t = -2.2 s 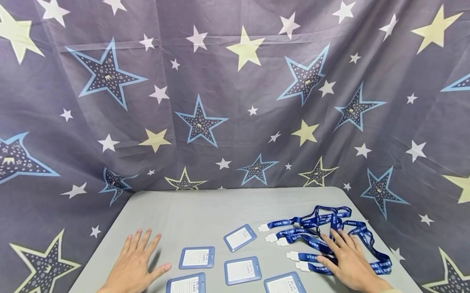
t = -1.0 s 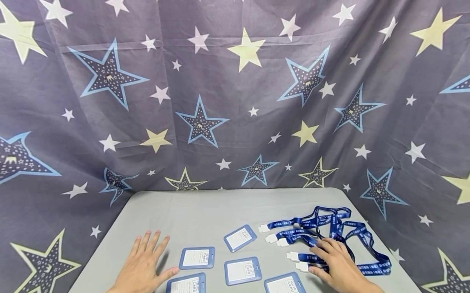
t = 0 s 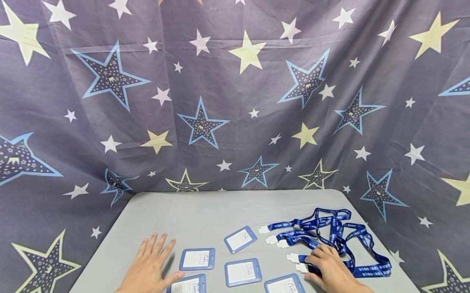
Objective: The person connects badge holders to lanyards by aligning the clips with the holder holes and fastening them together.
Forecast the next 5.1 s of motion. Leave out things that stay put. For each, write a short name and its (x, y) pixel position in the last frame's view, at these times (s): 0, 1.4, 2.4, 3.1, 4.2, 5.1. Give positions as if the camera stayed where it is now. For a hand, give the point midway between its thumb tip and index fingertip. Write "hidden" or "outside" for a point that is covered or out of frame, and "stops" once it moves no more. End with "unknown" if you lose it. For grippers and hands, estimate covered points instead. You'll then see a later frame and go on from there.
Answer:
left hand: (175, 254) (190, 260) (208, 267) (224, 274) (241, 279) (255, 281)

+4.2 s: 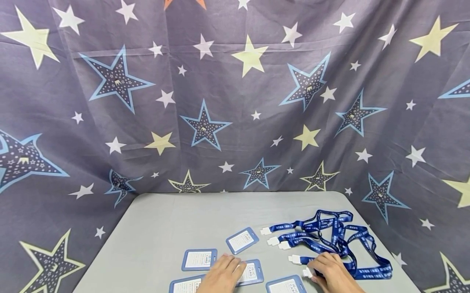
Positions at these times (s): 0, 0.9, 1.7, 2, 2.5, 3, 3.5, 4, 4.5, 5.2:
left hand: (243, 279) (257, 281) (266, 283) (269, 284) (272, 287) stops
right hand: (302, 271) (302, 273) (302, 274) (302, 274) (302, 274) (302, 275) (302, 276) (302, 277) (303, 279) (303, 283)

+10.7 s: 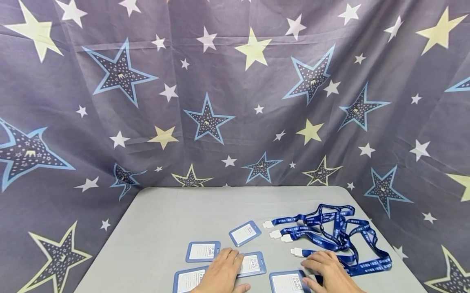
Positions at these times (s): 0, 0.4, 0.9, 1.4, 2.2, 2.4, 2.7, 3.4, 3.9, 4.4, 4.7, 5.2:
right hand: (293, 270) (294, 268) (294, 264) (295, 260) (294, 256) (293, 255) (292, 254) (291, 252) (289, 251) stops

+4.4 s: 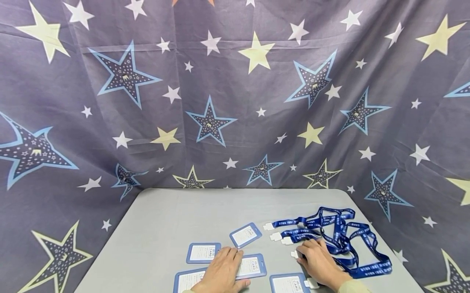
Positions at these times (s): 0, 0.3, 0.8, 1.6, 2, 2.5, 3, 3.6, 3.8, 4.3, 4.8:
blue lanyard with white clip: (349, 262) (348, 262) (346, 261) (343, 261) (342, 261) (341, 261) (341, 261) (339, 260) stops
right hand: (290, 254) (290, 253) (288, 253) (285, 254) (284, 255) (283, 256) (282, 256) (280, 257) stops

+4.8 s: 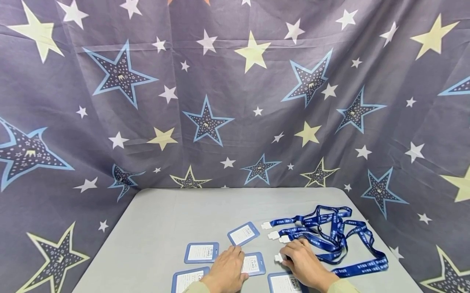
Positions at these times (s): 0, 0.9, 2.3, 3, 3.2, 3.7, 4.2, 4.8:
right hand: (274, 256) (271, 257) (267, 260) (265, 262) stops

